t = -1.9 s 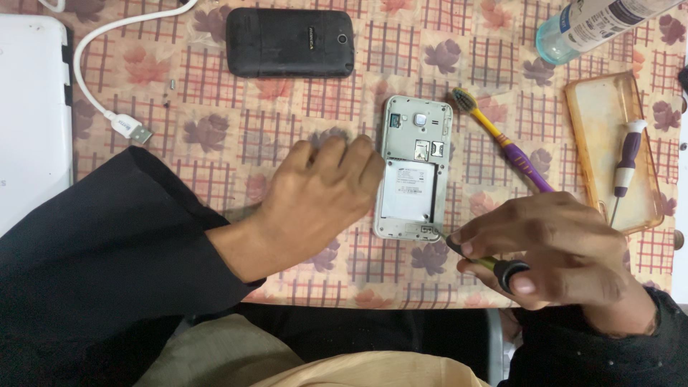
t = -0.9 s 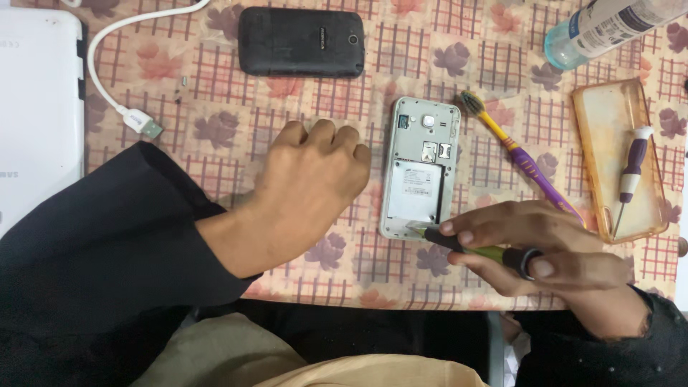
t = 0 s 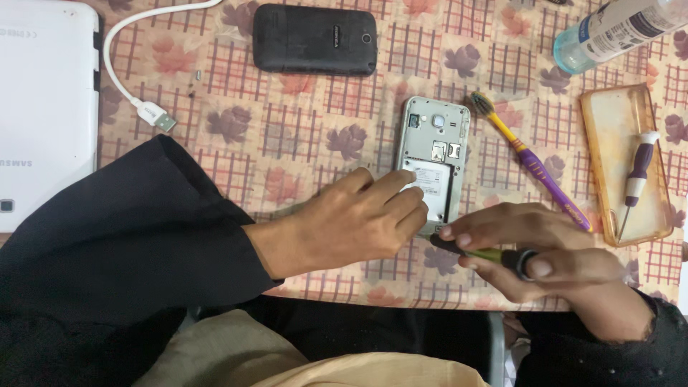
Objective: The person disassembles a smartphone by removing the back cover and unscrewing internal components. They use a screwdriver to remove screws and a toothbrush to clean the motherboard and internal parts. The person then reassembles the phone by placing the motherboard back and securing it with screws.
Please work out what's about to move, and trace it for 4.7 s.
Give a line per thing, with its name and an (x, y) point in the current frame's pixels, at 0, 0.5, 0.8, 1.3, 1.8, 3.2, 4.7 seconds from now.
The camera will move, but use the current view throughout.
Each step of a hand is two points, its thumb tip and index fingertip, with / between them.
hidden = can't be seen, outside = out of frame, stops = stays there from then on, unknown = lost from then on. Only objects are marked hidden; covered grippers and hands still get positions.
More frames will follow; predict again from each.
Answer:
left hand: (405, 206)/(388, 212) (406, 208)/(389, 213) (404, 214)/(393, 214) (403, 215)/(399, 209) (401, 214)/(395, 211) (406, 218)/(404, 212) (362, 183)/(364, 169)
right hand: (461, 269)/(514, 257) (462, 278)/(521, 274) (463, 269)/(511, 254) (460, 278)/(506, 267) (463, 270)/(516, 262) (472, 274)/(515, 264) (488, 274)/(455, 246)

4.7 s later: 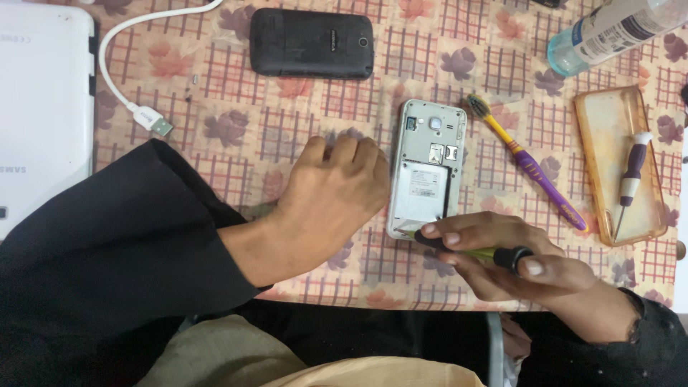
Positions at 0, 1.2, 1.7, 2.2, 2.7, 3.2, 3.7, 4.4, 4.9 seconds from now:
black and green screwdriver: (471, 249) (440, 244) (435, 252) (443, 246) (449, 241) (459, 247) (452, 253) (447, 249) (448, 246)
left hand: (358, 184)/(359, 170) (376, 208)/(392, 197) (384, 212)/(394, 200) (393, 214)/(393, 201) (386, 209)/(396, 197) (385, 208)/(395, 198) (388, 211)/(394, 201) (386, 211)/(396, 198) (390, 215)/(396, 200)
right hand: (484, 273)/(451, 245) (426, 267)/(468, 245) (429, 275)/(469, 259) (439, 264)/(483, 241) (430, 264)/(487, 240) (432, 265)/(484, 252) (422, 265)/(475, 262) (434, 265)/(484, 255) (443, 261)/(488, 243)

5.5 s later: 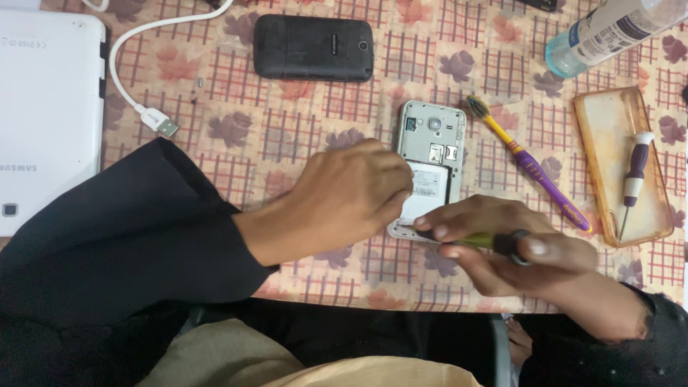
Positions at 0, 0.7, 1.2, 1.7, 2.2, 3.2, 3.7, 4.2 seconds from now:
black and green screwdriver: (469, 239) (507, 218) (574, 107) (509, 140) (499, 151) (498, 153) (502, 158) (505, 150)
left hand: (397, 195)/(398, 190) (408, 206)/(411, 190) (354, 167)/(351, 160) (354, 168)/(356, 145) (385, 187)/(384, 164) stops
right hand: (483, 255)/(448, 235) (492, 237)/(532, 208) (541, 118)/(653, 86) (502, 147)/(556, 103) (500, 164)/(531, 126) (492, 171)/(545, 129) (505, 183)/(552, 137) (506, 166)/(557, 127)

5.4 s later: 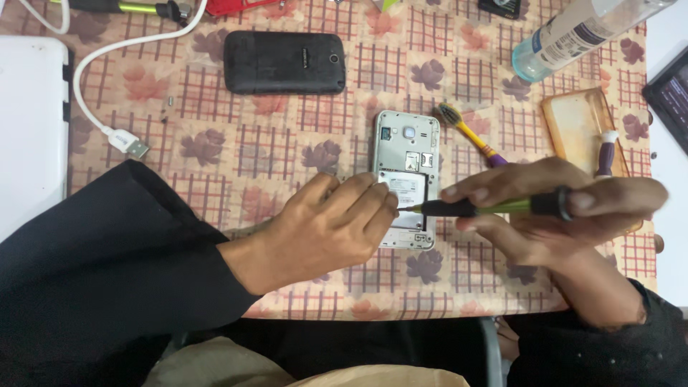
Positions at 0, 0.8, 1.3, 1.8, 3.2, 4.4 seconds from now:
black and green screwdriver: (492, 206) (474, 121) (489, 136) stops
silver phone midframe: (405, 176) (405, 176) (406, 177) (411, 173) (412, 190) (497, 99)
left hand: (384, 213)/(383, 192) (330, 178)/(325, 149) (389, 251)/(374, 204) (385, 220)/(378, 202) (388, 273)/(382, 223) (396, 277)/(386, 237)
right hand: (498, 220)/(553, 177) (467, 132)/(481, 138) (412, 258)/(420, 222) (400, 244)/(429, 211) (428, 225)/(415, 217) (513, 128)/(513, 125)

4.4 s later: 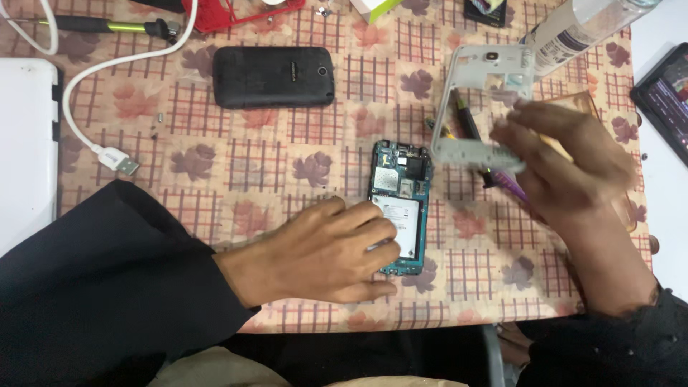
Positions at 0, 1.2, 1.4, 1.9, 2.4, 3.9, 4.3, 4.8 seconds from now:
silver phone midframe: (483, 108) (448, 91) stops
blue phone motherboard: (404, 180) (404, 180) (402, 182) (404, 183) (406, 183) (404, 180) (402, 181) (444, 158)
left hand: (393, 287)/(382, 247) (352, 271)/(350, 264) (355, 273)/(350, 267) (373, 263)/(368, 257) (382, 259)/(370, 254) (391, 281)/(360, 262) stops
right hand: (501, 134)/(501, 131) (402, 284)/(417, 254) (399, 284)/(414, 262) (399, 280)/(410, 260) (453, 269)/(462, 255) (408, 207)/(420, 184) (410, 204)/(420, 180) (449, 158)/(454, 134)

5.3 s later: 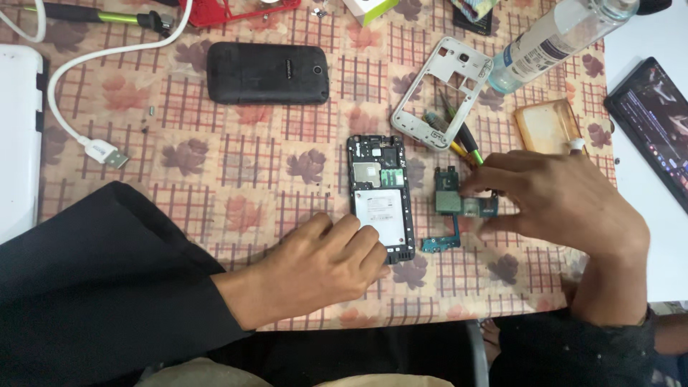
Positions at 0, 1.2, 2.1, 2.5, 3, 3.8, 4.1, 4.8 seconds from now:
purple and yellow toothbrush: (482, 169) (545, 159) (454, 170) (442, 169) (450, 178) (476, 175) (471, 166) (439, 168)
left hand: (378, 264)/(345, 256) (378, 266)/(342, 257) (372, 270)/(335, 260) (357, 253)/(331, 263) (357, 255)/(333, 263) (358, 260)/(335, 263) (358, 261)/(336, 265) (356, 268)/(334, 267)
right hand: (477, 227)/(472, 192) (581, 169)/(563, 149) (492, 161)/(482, 168) (463, 175)/(460, 171) (471, 186)/(470, 184) (500, 174)/(497, 171) (488, 168)/(490, 161) (457, 175)/(458, 169)

